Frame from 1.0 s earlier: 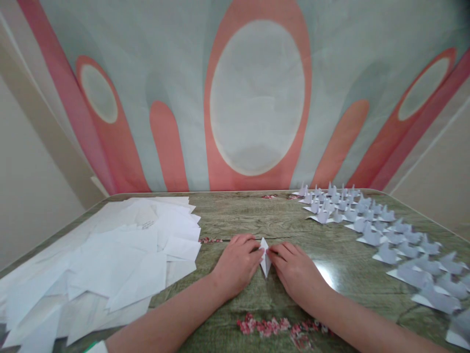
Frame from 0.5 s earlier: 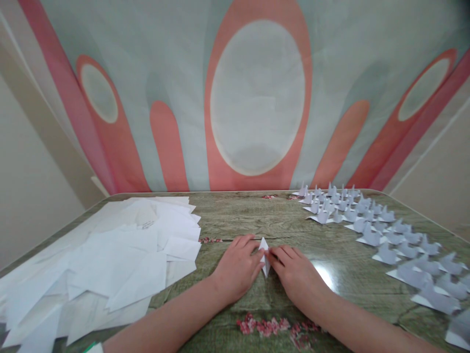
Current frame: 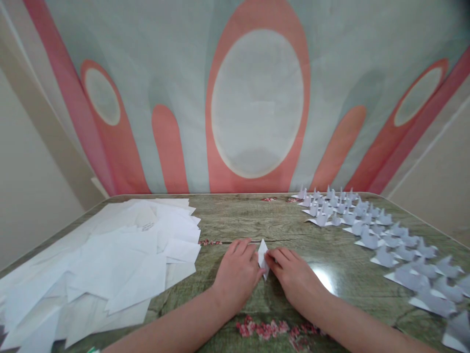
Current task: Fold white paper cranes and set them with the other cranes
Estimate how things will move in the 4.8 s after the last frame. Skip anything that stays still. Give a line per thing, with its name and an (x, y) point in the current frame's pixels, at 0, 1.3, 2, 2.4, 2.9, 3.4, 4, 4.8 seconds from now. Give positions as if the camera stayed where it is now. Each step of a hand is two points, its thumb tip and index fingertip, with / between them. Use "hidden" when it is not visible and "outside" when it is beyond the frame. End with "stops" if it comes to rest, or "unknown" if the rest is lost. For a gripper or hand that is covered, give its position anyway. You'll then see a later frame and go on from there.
left hand: (265, 271)/(261, 257) (266, 270)/(255, 260) (266, 271)/(261, 258) (270, 277)/(272, 258) (271, 282)/(274, 259) (272, 281)/(275, 260) (272, 281)/(273, 259) (279, 297)/(277, 263)
right hand: (274, 270)/(266, 261) (275, 271)/(265, 261) (275, 272)/(266, 263) (275, 273)/(270, 268) (278, 278)/(268, 269) (288, 274)/(271, 268) (285, 270)/(270, 259) (283, 265)/(269, 254)

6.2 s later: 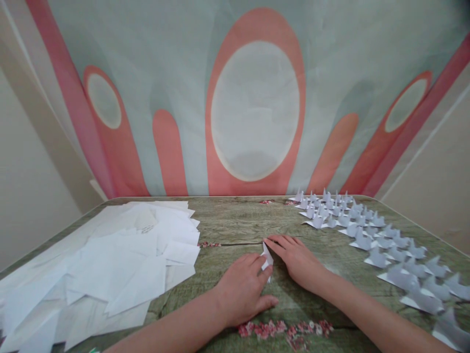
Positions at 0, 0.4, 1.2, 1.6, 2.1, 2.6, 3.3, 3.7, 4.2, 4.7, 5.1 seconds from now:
left hand: (280, 306)/(274, 269) (280, 313)/(275, 272) (258, 268)/(262, 257) (264, 274)/(268, 260) (271, 288)/(275, 260) (271, 283)/(275, 260) (271, 282)/(275, 260) (270, 282)/(274, 260) (269, 272)/(274, 260) (265, 258)/(267, 260) (261, 252)/(262, 255)
right hand: (284, 255)/(265, 243) (280, 273)/(270, 268) (278, 275)/(268, 267) (278, 277)/(267, 266) (291, 286)/(268, 274) (308, 272)/(276, 262) (309, 273)/(275, 262) (310, 273)/(272, 262) (303, 274)/(270, 269) (291, 268)/(266, 269) (285, 266)/(265, 268)

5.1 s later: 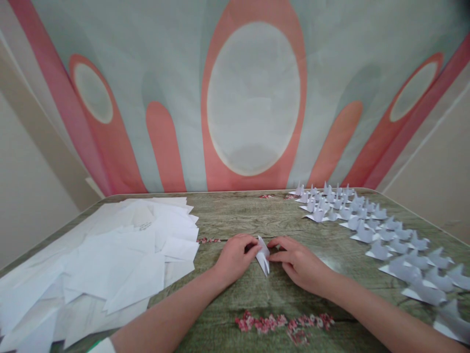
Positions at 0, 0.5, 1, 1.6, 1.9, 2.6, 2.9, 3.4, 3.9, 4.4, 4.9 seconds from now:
left hand: (261, 247)/(262, 250) (259, 250)/(262, 250) (265, 266)/(266, 252) (267, 271)/(266, 256) (267, 271)/(266, 257) (267, 275)/(268, 256) (269, 280)/(267, 256) (267, 276)/(267, 254) (271, 283)/(266, 260) (269, 283)/(266, 262) (257, 267)/(261, 267)
right hand: (285, 260)/(265, 263) (284, 259)/(263, 263) (283, 260)/(264, 262) (287, 260)/(266, 255) (287, 260)/(265, 255) (286, 262)/(263, 251) (285, 261)/(262, 251) (284, 262)/(261, 250) (284, 267)/(260, 251) (282, 269)/(258, 252) (268, 268)/(257, 252)

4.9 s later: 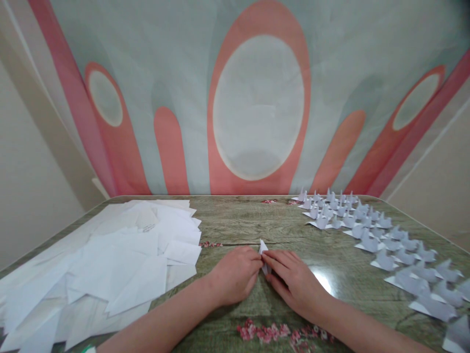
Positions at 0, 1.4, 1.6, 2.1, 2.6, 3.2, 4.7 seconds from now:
left hand: (260, 273)/(264, 274) (255, 256)/(260, 256) (254, 256)/(257, 256) (251, 253)/(256, 255) (251, 252)/(257, 255) (250, 252)/(255, 253) (251, 265)/(263, 258)
right hand: (271, 274)/(260, 257) (280, 274)/(260, 260) (280, 274)/(261, 262) (281, 274)/(261, 263) (281, 275)/(261, 262) (281, 275)/(262, 264) (281, 275)/(258, 269)

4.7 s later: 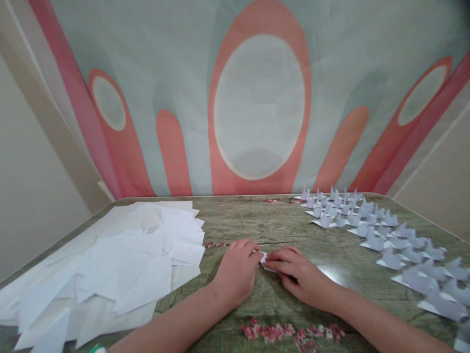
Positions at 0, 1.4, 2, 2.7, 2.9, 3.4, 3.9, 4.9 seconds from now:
partly folded white paper crane: (266, 262) (268, 263) (271, 264) (277, 276) (277, 278) (280, 286) (283, 293) (280, 299)
left hand: (255, 265)/(266, 258) (256, 265)/(266, 261) (271, 270)/(264, 252) (278, 279)/(274, 268) (275, 274)/(272, 266) (274, 277)/(270, 273) (276, 282)/(272, 280) (277, 275)/(267, 263)
right hand: (284, 274)/(262, 268) (270, 270)/(268, 257) (268, 270)/(271, 267) (275, 278)/(279, 285) (275, 281)/(279, 287) (280, 292)/(278, 295) (282, 299)/(281, 301) (277, 291)/(278, 300)

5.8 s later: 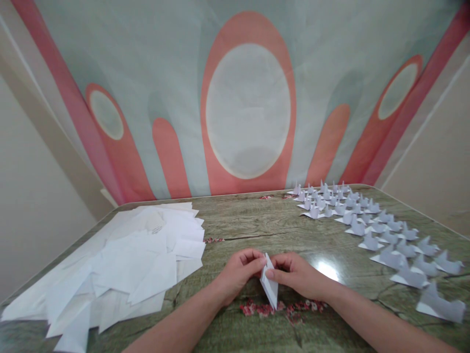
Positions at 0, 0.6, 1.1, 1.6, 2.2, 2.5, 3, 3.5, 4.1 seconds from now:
partly folded white paper crane: (269, 280) (269, 281) (269, 277) (269, 277) (270, 276) (269, 277) (268, 276) (270, 271) (271, 265)
left hand: (267, 260)/(265, 265) (267, 259)/(266, 268) (265, 259)/(266, 265) (264, 259)/(267, 264) (269, 265)/(264, 259) (269, 264)/(263, 253) (269, 258)/(265, 264) (267, 254)/(265, 262) (270, 263)/(265, 271)
right hand: (267, 274)/(266, 281) (267, 275)/(271, 283) (265, 270)/(273, 279) (265, 268)/(273, 279) (264, 270)/(273, 279) (264, 268)/(273, 280) (264, 269)/(273, 279) (266, 264)/(270, 273) (269, 259)/(268, 264)

